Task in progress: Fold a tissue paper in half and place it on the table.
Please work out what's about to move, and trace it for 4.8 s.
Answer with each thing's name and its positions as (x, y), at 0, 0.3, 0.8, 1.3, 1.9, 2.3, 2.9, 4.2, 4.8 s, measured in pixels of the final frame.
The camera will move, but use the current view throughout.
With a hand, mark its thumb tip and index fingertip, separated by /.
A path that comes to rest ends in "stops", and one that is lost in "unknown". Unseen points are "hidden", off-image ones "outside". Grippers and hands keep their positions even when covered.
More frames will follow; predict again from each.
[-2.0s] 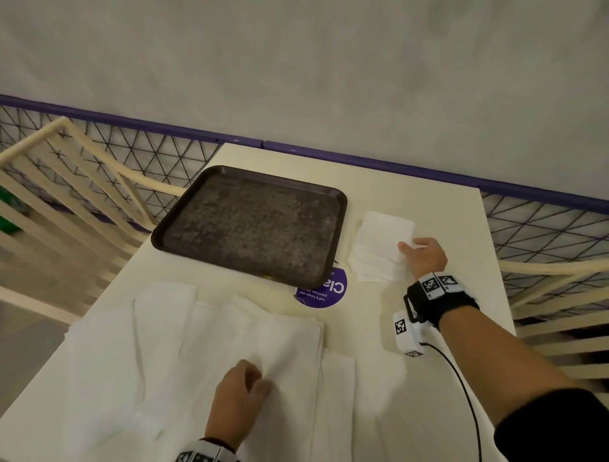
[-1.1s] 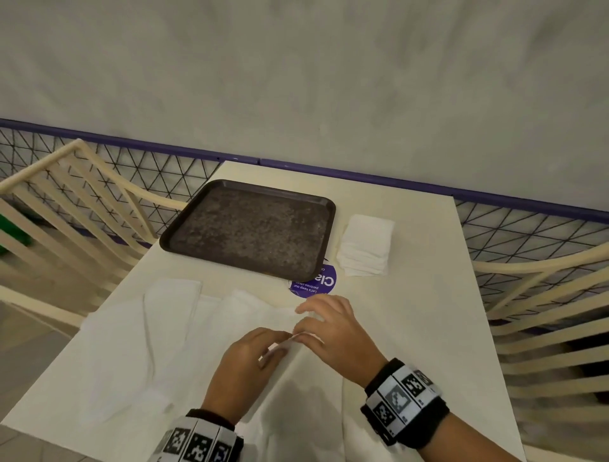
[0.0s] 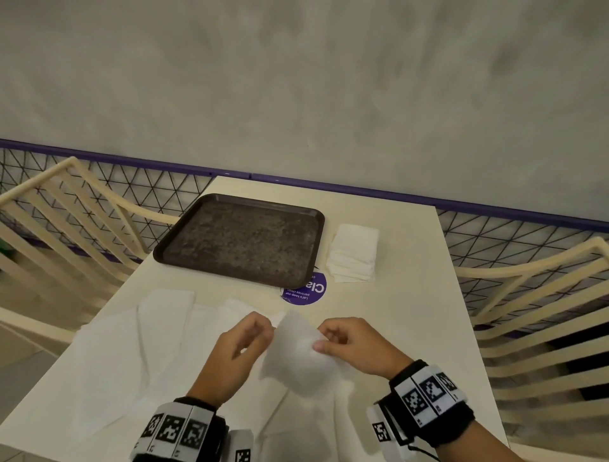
white tissue paper: (299, 354) (312, 345) (309, 360) (310, 364) (310, 363) (310, 365) (316, 372) (357, 240) (356, 242)
left hand: (272, 336)/(272, 339) (292, 352)/(292, 341) (286, 341)/(300, 340) (270, 310)/(297, 325) (306, 335)/(305, 323) (310, 339)/(315, 337) (319, 346)/(319, 348) (254, 365)/(242, 342) (263, 355)/(251, 348)
right hand: (312, 345)/(318, 348) (326, 328)/(320, 331) (334, 339)/(330, 343) (344, 335)/(341, 348) (325, 332)/(320, 317) (315, 334)/(310, 331) (321, 344)/(318, 342) (364, 241)/(371, 251) (304, 312)/(311, 316)

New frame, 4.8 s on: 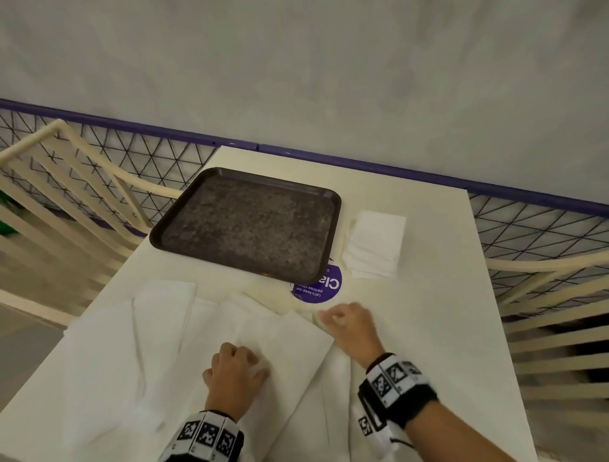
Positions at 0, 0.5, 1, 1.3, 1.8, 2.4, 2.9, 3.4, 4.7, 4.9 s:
white tissue paper: (284, 370) (291, 358) (299, 374) (300, 366) (322, 385) (320, 399) (320, 403) (323, 403) (330, 330) (371, 258)
left hand: (271, 361)/(257, 351) (274, 360)/(267, 340) (278, 350)/(284, 336) (286, 360)/(284, 345) (271, 352)/(288, 371) (300, 351)/(306, 342) (314, 367)/(312, 349) (326, 370)/(315, 362) (283, 332)/(287, 330) (279, 355)/(254, 331)
right hand: (317, 314)/(324, 316) (321, 318)/(329, 310) (328, 328)/(290, 349) (325, 346)/(313, 335) (351, 354)/(345, 368) (370, 358)/(347, 382) (353, 366)/(333, 341) (323, 358)/(320, 351) (351, 323)/(372, 343) (387, 257)/(390, 260)

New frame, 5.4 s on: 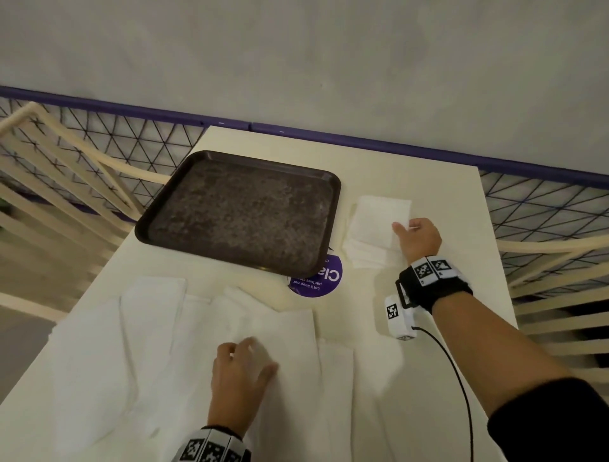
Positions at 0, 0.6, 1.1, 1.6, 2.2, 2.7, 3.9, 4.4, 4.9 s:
white tissue paper: (287, 367) (296, 364) (296, 356) (310, 380) (324, 422) (321, 429) (310, 432) (319, 422) (299, 405)
left hand: (274, 365)/(253, 341) (280, 348)/(273, 352) (273, 357)/(279, 348) (284, 377)/(297, 359) (271, 380)/(295, 404) (288, 381)/(300, 370) (289, 390)/(288, 408) (316, 415)/(310, 377) (281, 360)/(290, 381)
right hand: (396, 223)/(409, 224) (327, 312)/(329, 308) (318, 359)/(312, 358) (337, 371)/(324, 355) (353, 368)/(352, 391) (358, 366)/(355, 406) (339, 384)/(342, 393) (337, 386)/(338, 389) (334, 393)/(349, 422)

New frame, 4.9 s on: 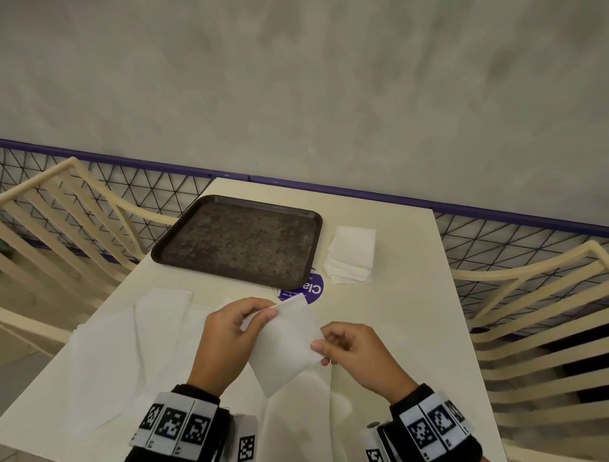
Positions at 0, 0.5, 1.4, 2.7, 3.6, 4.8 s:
white tissue paper: (285, 344) (348, 257) (353, 243) stops
white tissue paper: (299, 419) (299, 419) (307, 363) (288, 337) (301, 361) (304, 361)
left hand: (273, 312)/(279, 317) (299, 372)/(282, 362) (293, 351)/(287, 341) (279, 319)/(286, 322) (266, 331)/(286, 336) (287, 322)/(287, 311)
right hand: (311, 346)/(321, 356) (364, 270)/(366, 268) (348, 290)/(358, 283) (318, 309)/(322, 289) (329, 325)/(319, 330) (326, 324)/(327, 334)

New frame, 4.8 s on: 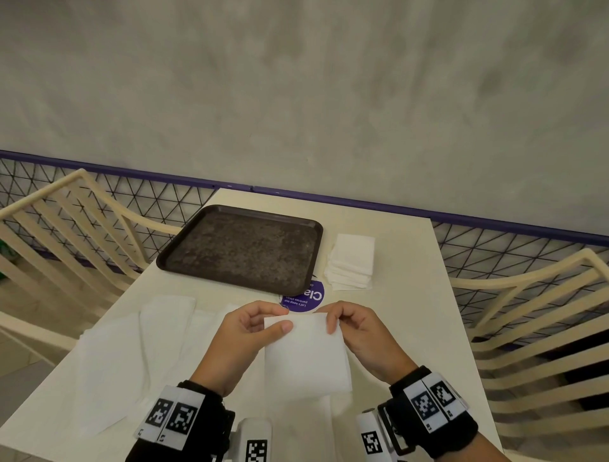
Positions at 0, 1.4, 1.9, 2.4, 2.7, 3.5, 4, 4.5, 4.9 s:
white tissue paper: (306, 356) (307, 349) (290, 340) (340, 297) (363, 266) (355, 250) stops
white tissue paper: (301, 429) (301, 429) (301, 429) (301, 429) (301, 429) (298, 301) (300, 247) (298, 300) (313, 320)
left hand: (289, 323)/(289, 313) (308, 326)/(304, 322) (280, 314)/(286, 319) (274, 350)/(268, 354) (289, 371)/(269, 369) (281, 332)/(284, 335) (272, 290)/(279, 291) (283, 312)/(291, 302) (283, 325)/(300, 316)
right hand: (326, 326)/(328, 334) (309, 322)/(307, 326) (326, 323)/(326, 305) (356, 300)/(358, 303) (376, 271)/(380, 279) (363, 254)/(377, 254) (326, 280)/(300, 300) (316, 324)/(309, 313) (324, 327)/(312, 317)

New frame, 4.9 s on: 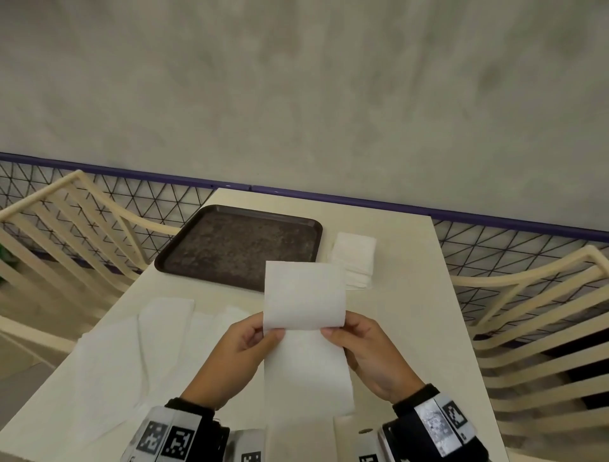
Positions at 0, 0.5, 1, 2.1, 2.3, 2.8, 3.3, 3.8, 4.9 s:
white tissue paper: (306, 334) (307, 364) (303, 364) (314, 360) (303, 375) (284, 353) (281, 340) (359, 285) (352, 244)
white tissue paper: (301, 438) (301, 438) (301, 438) (301, 438) (301, 438) (301, 438) (301, 438) (301, 438) (288, 362)
left hand: (282, 329)/(298, 320) (271, 326)/(291, 336) (293, 329)/(291, 317) (302, 342)/(301, 330) (299, 350)/(298, 353) (272, 327)/(273, 329) (251, 314)/(257, 315) (300, 370)/(279, 361) (278, 318)/(276, 332)
right hand: (323, 331)/(311, 320) (331, 334)/(327, 341) (343, 313)/(322, 311) (316, 332)/(313, 328) (310, 344)/(307, 340) (304, 345)/(304, 328) (308, 328)/(304, 331) (380, 289)/(383, 290) (360, 252)/(371, 252)

